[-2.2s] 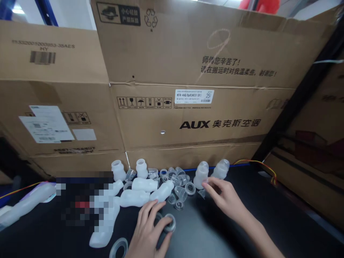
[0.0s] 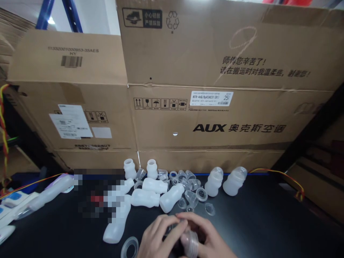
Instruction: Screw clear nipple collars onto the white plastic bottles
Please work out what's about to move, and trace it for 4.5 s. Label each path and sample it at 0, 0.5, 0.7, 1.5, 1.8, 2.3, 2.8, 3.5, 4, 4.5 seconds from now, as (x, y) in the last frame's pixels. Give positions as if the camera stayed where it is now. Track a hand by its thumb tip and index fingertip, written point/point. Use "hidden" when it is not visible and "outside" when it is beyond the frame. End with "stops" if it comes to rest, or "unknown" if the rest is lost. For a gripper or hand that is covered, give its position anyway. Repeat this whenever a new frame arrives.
white plastic bottle: (171, 198) (171, 198) (174, 199) (186, 216) (188, 219) (179, 212) (181, 219) (174, 216) (169, 215) (172, 222)
clear screw collar: (190, 243) (205, 201) (204, 201) (205, 199) (204, 201) (191, 200) (198, 204) (208, 222) (178, 195) (185, 203)
clear silicone nipple: (184, 239) (201, 199) (199, 197) (210, 197) (209, 198) (196, 196) (204, 201) (217, 224) (182, 187) (190, 196)
right hand: (185, 238)/(179, 216) (207, 198)/(198, 192) (209, 193)/(199, 187) (207, 206)/(201, 187) (210, 209)/(201, 184) (208, 196)/(204, 218) (202, 214)/(193, 196) (206, 231)/(214, 236) (195, 210)/(191, 197) (203, 201)/(195, 193)

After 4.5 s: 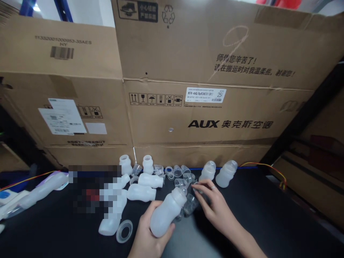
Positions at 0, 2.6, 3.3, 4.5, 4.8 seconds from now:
white plastic bottle: (167, 213) (221, 197) (224, 185) stops
clear screw collar: (180, 195) (234, 191) (229, 177) stops
clear dome bottle cap: (198, 189) (241, 189) (231, 174) stops
clear screw collar: hidden (162, 227) (167, 221) (171, 216) (173, 221)
clear silicone nipple: hidden (202, 201) (202, 201) (185, 212) (186, 212)
left hand: (175, 221)/(168, 215) (162, 223)/(166, 218) (164, 222)/(173, 215) (171, 226)/(169, 206) (173, 230)/(172, 210)
right hand: (196, 193)/(189, 186) (222, 186)/(231, 182) (208, 187)/(208, 186) (182, 219)/(182, 205) (181, 215)/(187, 193)

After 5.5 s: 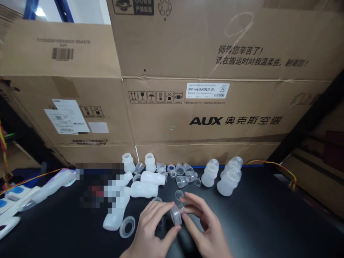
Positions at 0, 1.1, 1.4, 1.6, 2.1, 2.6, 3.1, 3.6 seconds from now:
clear screw collar: (176, 215) (174, 219) (174, 199) (169, 191) (173, 192) (181, 189) (173, 205) (175, 208)
clear silicone nipple: (181, 211) (171, 219) (167, 201) (165, 190) (170, 191) (175, 191) (167, 205) (169, 208)
white plastic bottle: (144, 189) (144, 189) (143, 190) (144, 191) (155, 196) (154, 194) (151, 194) (151, 194)
tall white plastic bottle: (116, 210) (116, 210) (116, 210) (108, 210) stops
clear screw collar: (156, 202) (156, 202) (156, 202) (156, 202) (165, 213) (168, 212) hidden hidden
left hand: (176, 223)/(175, 206) (172, 223)/(175, 209) (148, 196)/(155, 188) (140, 196)/(150, 184) (156, 202)/(160, 187) (159, 203)/(161, 187) (163, 210)/(171, 204) (161, 210)/(170, 207)
right hand: (185, 214)/(184, 195) (182, 226)/(174, 212) (185, 212)/(176, 200) (181, 216)/(174, 195) (179, 205)/(171, 189) (183, 195)/(180, 189) (176, 214)/(175, 193) (176, 216)/(172, 199)

